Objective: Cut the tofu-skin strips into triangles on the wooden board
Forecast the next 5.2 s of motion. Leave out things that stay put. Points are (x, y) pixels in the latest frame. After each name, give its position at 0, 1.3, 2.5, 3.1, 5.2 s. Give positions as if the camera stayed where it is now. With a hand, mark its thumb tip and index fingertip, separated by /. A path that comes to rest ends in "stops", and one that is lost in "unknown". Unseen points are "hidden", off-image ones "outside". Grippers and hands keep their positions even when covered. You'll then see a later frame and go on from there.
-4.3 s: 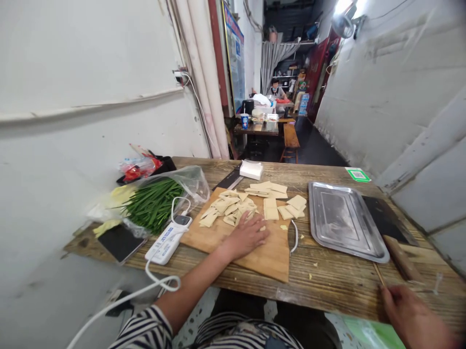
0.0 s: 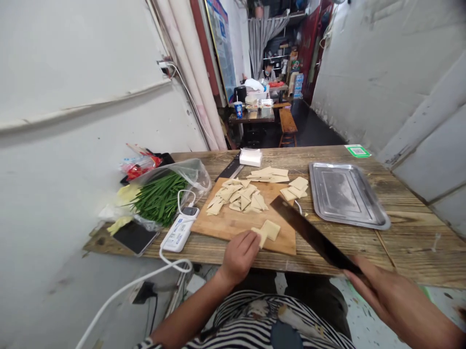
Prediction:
black cleaver with wooden handle: (315, 238) hidden (327, 247) (356, 220) (301, 240)
left hand: (259, 247)/(263, 238) (269, 246)/(272, 222) (270, 240)/(277, 229) (269, 246)/(276, 235) (270, 249)/(274, 240)

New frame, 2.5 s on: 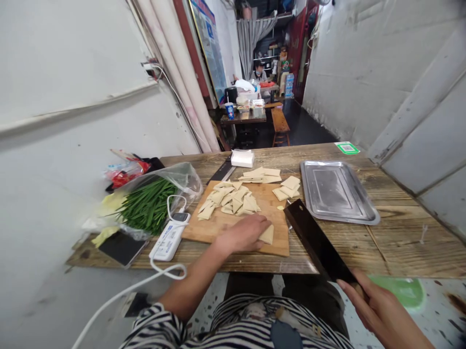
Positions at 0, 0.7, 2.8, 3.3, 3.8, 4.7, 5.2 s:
black cleaver with wooden handle: (319, 246) (346, 218) (292, 241) (288, 242) (287, 241) stops
left hand: (262, 242)/(270, 231) (262, 248)/(269, 237) (262, 251)/(266, 242) stops
right hand: (340, 284)/(342, 287) (351, 265)/(352, 261) (326, 266)/(318, 262) (316, 260)/(310, 259) (317, 257)/(310, 256) (319, 255)/(311, 253) (315, 251)/(312, 253)

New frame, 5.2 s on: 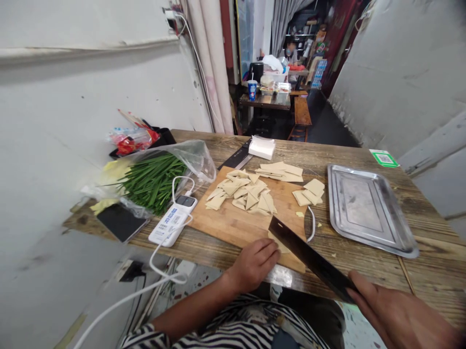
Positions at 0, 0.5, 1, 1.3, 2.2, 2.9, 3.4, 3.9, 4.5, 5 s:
black cleaver with wooden handle: (311, 259) (299, 261) (313, 249) (317, 232) (401, 230) (415, 257) (315, 271) (311, 269) (337, 267) (345, 267)
pale tofu-skin strip: (278, 242) (278, 240) (277, 244) (279, 244) (304, 201) (289, 198) (278, 195) stops
pale tofu-skin strip: (301, 198) (301, 198) (301, 198) (301, 198) hidden (306, 198) (275, 250) (276, 247) (279, 238) (281, 237)
left hand: (275, 265)/(282, 254) (275, 264)/(284, 256) (279, 253)/(280, 240) (278, 251)/(281, 243) (308, 198)/(305, 191) (311, 209)/(311, 198) (276, 266)/(274, 251) (270, 267)/(274, 253) (263, 248)/(271, 238) (279, 248)/(290, 232)
right hand: (354, 289)/(344, 286) (350, 304)/(337, 304) (368, 291)/(358, 296) (371, 275)/(353, 270) (429, 280)/(420, 279) (448, 323)/(433, 315) (359, 314)/(354, 319) (352, 299)/(353, 311) (382, 318)/(373, 312) (377, 322)/(365, 303)

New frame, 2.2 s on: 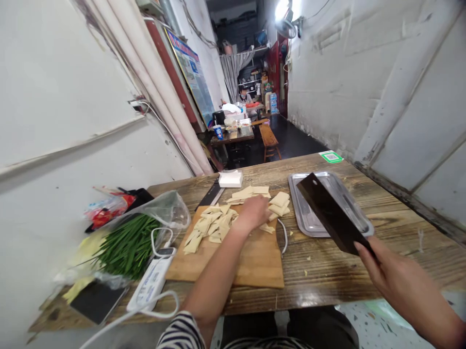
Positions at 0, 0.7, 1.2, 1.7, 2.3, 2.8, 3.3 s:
black cleaver with wooden handle: (332, 215) (347, 234) (281, 278) (279, 278) (291, 267) (316, 265) (303, 267)
pale tofu-skin strip: (272, 215) (258, 216) (248, 217) stops
pale tofu-skin strip: hidden (265, 213) (254, 273) (255, 269) (250, 258) (258, 257) (262, 265)
left hand: (270, 212)/(267, 206) (267, 222)/(264, 212) (254, 289)/(248, 273) (248, 292)/(249, 276) (234, 273)/(236, 261) (254, 269)/(261, 249) (271, 278)/(253, 248)
right hand: (357, 250)/(360, 252) (376, 283)/(376, 282) (316, 305)/(319, 313) (309, 293)/(318, 306) (323, 299)/(324, 298) (348, 309)/(343, 296) (338, 303)/(340, 307)

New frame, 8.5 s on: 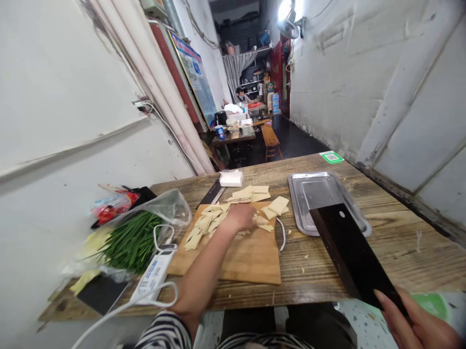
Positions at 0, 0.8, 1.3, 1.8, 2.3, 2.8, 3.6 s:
black cleaver with wooden handle: hidden hidden (271, 272) (273, 270) (275, 272) (307, 266) (307, 266)
pale tofu-skin strip: (269, 212) (259, 229) (253, 264) (253, 263) (248, 259) (259, 250) (260, 257)
left hand: (259, 219)/(255, 214) (258, 237)/(256, 226) (246, 290)/(246, 277) (247, 291)/(246, 276) (234, 281)/(237, 272) (256, 262)/(257, 254) (261, 270)/(256, 246)

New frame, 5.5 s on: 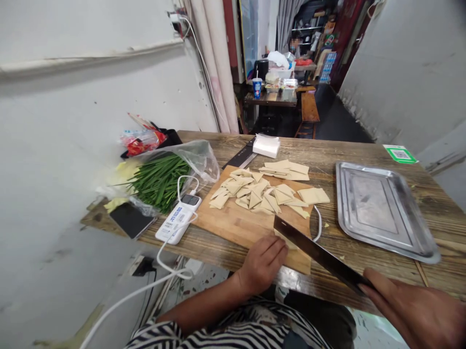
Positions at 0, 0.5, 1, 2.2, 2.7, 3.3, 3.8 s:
black cleaver with wooden handle: hidden (317, 255) (318, 257) hidden hidden (337, 270) (319, 268)
pale tofu-skin strip: (285, 240) (284, 241) (285, 239) (293, 190) hidden hidden hidden
pale tofu-skin strip: (314, 196) (314, 196) (314, 196) (314, 196) (324, 197) (287, 242) (284, 243)
left hand: (282, 262)/(291, 250) (282, 260)/(290, 249) (284, 260)/(290, 251) (292, 193)/(294, 183) (324, 203)/(323, 193) (290, 265)/(285, 243) (281, 266)/(281, 250)

